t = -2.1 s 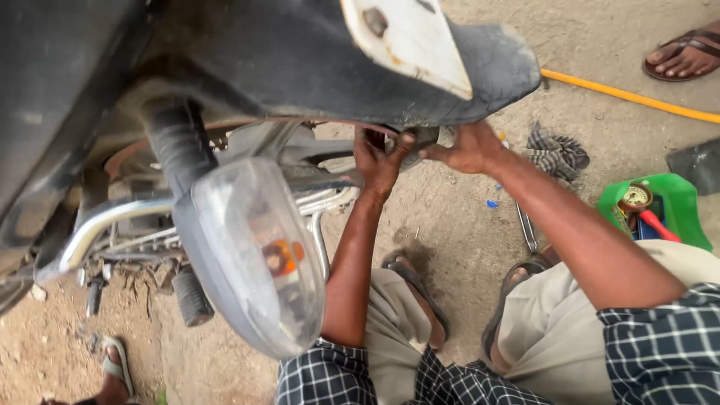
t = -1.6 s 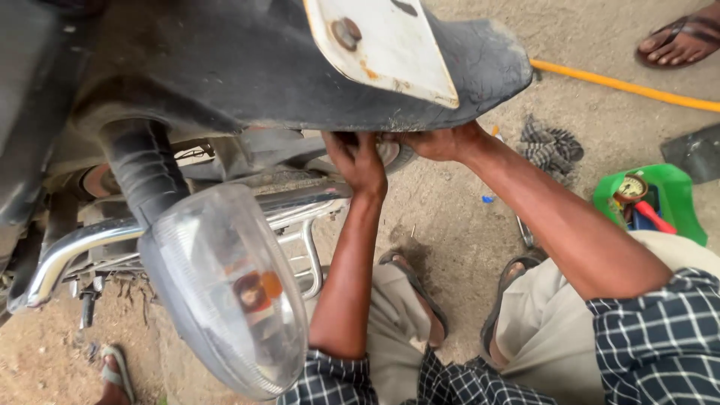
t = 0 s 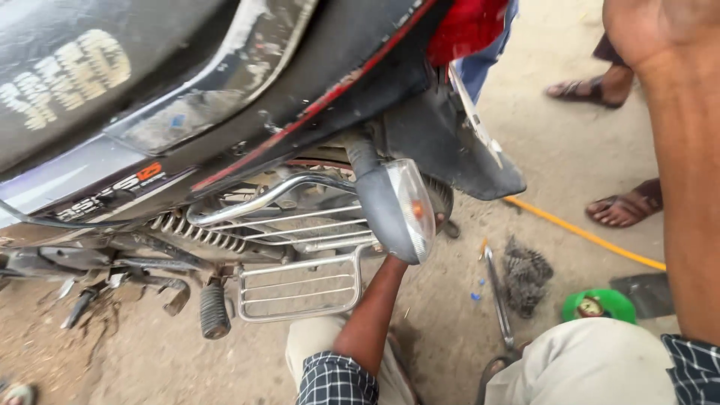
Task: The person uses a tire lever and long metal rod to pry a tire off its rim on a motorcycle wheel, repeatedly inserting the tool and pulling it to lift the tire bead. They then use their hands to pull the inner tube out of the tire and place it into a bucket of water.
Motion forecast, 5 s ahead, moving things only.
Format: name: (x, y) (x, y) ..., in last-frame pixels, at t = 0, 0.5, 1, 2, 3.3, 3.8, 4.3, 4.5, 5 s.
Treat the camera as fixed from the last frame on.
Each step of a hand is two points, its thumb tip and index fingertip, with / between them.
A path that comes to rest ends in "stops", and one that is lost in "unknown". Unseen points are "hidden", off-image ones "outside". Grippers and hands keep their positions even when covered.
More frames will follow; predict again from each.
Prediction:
motorcycle rear wheel with tire: (338, 186) (336, 191) (373, 193) (366, 205) (370, 206) (403, 205) (362, 213) stops
left hand: (445, 223)/(420, 198) (445, 223)/(425, 201) (439, 232)/(425, 209) (438, 231)/(418, 207) (417, 201)/(400, 190) (440, 238)/(411, 217) (440, 230)/(422, 217) (433, 215)/(419, 210) (431, 258)/(402, 231)

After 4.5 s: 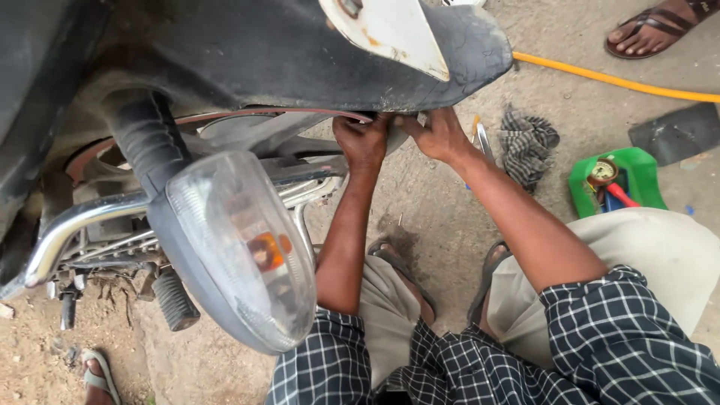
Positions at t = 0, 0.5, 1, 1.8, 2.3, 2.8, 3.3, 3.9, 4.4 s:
motorcycle rear wheel with tire: (298, 137) (296, 137) (301, 134) (293, 141) (277, 159) (260, 177) (242, 195) (313, 102) (312, 111)
dark tire lever with ring handle: hidden hidden hidden hidden hidden hidden (447, 176) (455, 203) (445, 198)
left hand: (389, 108)/(371, 106) (401, 160)/(360, 136) (391, 117)/(375, 104) (400, 149)/(369, 125) (344, 165)/(332, 158) (332, 214)/(324, 213) (361, 149)/(348, 145) (355, 127)/(338, 107) (367, 115)/(347, 94)
right hand: (398, 122)/(408, 86) (402, 138)/(422, 82) (381, 109)/(385, 86) (429, 130)/(442, 90) (473, 192)/(478, 186) (421, 177)/(423, 172) (437, 193)/(437, 191) (469, 256)/(460, 233) (468, 251)/(463, 229)

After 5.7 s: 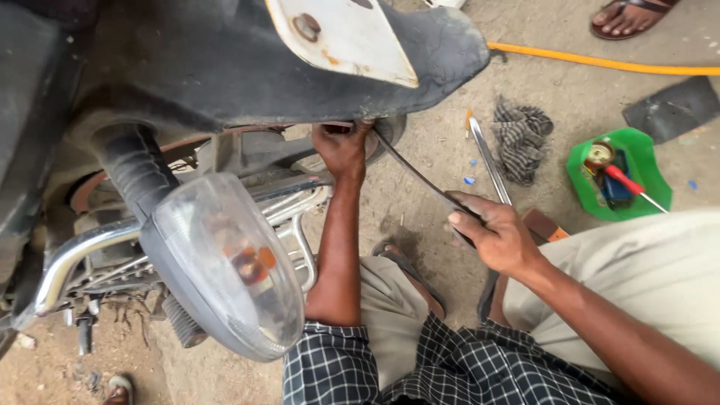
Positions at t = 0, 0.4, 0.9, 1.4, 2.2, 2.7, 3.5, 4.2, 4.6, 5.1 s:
motorcycle rear wheel with tire: (281, 152) (289, 142) (307, 122) (298, 149) stops
dark tire lever with ring handle: (426, 183) (422, 181) (419, 178) (417, 184) (405, 181) (400, 192) (395, 232) (380, 211) (363, 191) (456, 196)
shiny steel tire lever: (491, 165) (491, 165) (491, 165) (491, 165) (473, 164) (502, 173) (426, 246) (414, 221) (371, 218) (324, 238)
left hand: (369, 116)/(340, 107) (364, 109)/(335, 107) (364, 134)/(338, 130) (444, 189)/(460, 188) (439, 209)/(440, 205) (441, 227)/(445, 215) (445, 277)/(449, 262) (421, 276)/(431, 243) (422, 281)/(440, 253) (495, 243)/(503, 221)
right hand: (455, 215)/(447, 198) (448, 216)/(440, 202) (452, 213)/(445, 194) (442, 225)/(445, 204) (482, 195)/(493, 187) (497, 206)/(513, 196) (486, 275)/(489, 255) (450, 231)/(453, 225) (429, 232)/(428, 225) (374, 230)/(369, 225)

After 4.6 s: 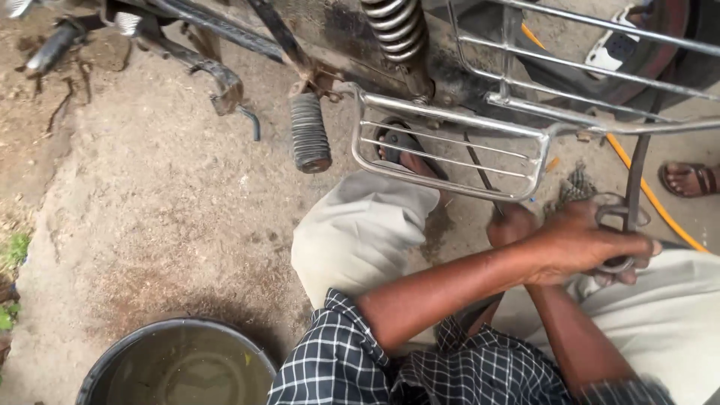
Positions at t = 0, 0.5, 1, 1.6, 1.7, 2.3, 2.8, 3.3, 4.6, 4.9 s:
dark tire lever with ring handle: (640, 152) (658, 210) (677, 206) (700, 201) (704, 201) (681, 169) (660, 181) (628, 202) hidden (628, 166)
shiny steel tire lever: (486, 180) (454, 162) (425, 153) (396, 118) (391, 122) outside (402, 110) (434, 103) (710, 113) (712, 234)
left hand: (649, 247)/(639, 240) (689, 258)/(675, 249) outside/(704, 255) outside/(699, 271) (714, 283)/(692, 279) (691, 246)/(681, 233) (642, 231)/(641, 211) (619, 226)/(624, 206) (579, 200)/(582, 196) (610, 231)/(602, 214)
right hand: (500, 227)/(500, 221) (474, 192)/(471, 184) (444, 181)/(441, 171) (416, 151)/(405, 139) (433, 172)/(429, 157) (708, 392)/outside (457, 175)/(454, 133) (459, 147)/(459, 94) (627, 189)/(670, 148) (675, 308)/(688, 294)

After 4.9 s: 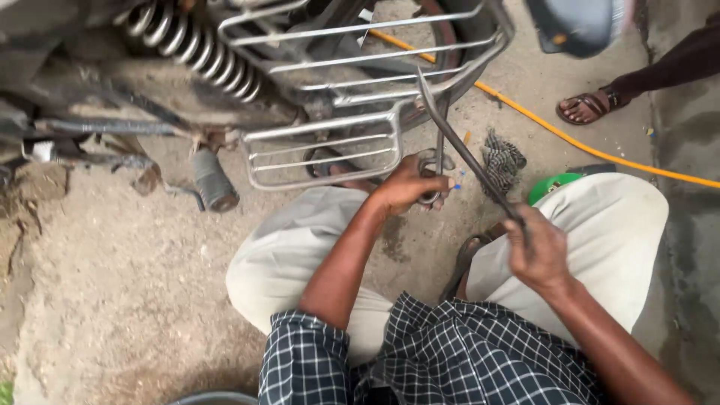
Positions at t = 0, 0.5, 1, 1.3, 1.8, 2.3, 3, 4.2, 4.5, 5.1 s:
dark tire lever with ring handle: (441, 129) (443, 136) (451, 123) (443, 133) (433, 116) (377, 129) (324, 119) hidden hidden hidden
shiny steel tire lever: (467, 158) (513, 130) (517, 112) (496, 140) (483, 127) (441, 148) (407, 136) (467, 137) (478, 121) (492, 101)
left hand: (452, 181)/(449, 171) (455, 187)/(453, 174) (463, 188)/(458, 174) (458, 192)/(446, 168) (432, 174)/(417, 148) (366, 152)/(366, 130) (337, 148)/(337, 125) (327, 177)/(322, 164) (363, 166)/(362, 154) (393, 156)/(389, 149)
right hand: (510, 217)/(514, 202) (543, 160)/(552, 163) (546, 134)/(547, 131) (516, 175)/(515, 169) (496, 176)/(498, 183) (438, 193)/(443, 202) (373, 173)/(371, 166) (497, 166)/(491, 150) (512, 147)/(506, 134) (523, 108)/(523, 107)

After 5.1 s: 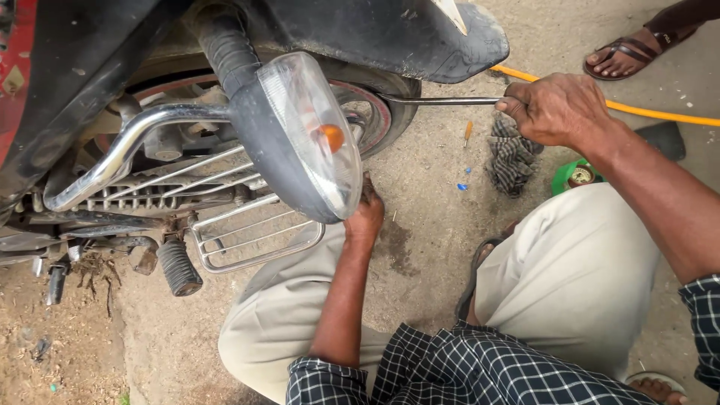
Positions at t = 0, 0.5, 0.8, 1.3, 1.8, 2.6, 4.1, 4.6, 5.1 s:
dark tire lever with ring handle: hidden (369, 160) (364, 145) (339, 154) (346, 150) hidden hidden hidden hidden
shiny steel tire lever: (464, 101) (456, 104) (463, 91) (426, 167) (389, 214) (399, 219) (407, 223) (420, 244) (380, 236)
left hand: (366, 180)/(362, 172) (388, 169)/(373, 164) (384, 175)/(370, 167) (349, 172)/(337, 158) (361, 192)/(338, 179) (345, 130)/(352, 125) (354, 144)/(332, 151) (373, 136)/(352, 141) (347, 129)/(331, 135)
right hand: (501, 106)/(509, 97) (485, 107)/(498, 108) (476, 107)/(493, 111) (432, 192)/(431, 199) (378, 235)/(381, 250) (381, 232)/(392, 234) (400, 223)/(404, 241) (402, 228)/(407, 249) (381, 215)/(376, 216)

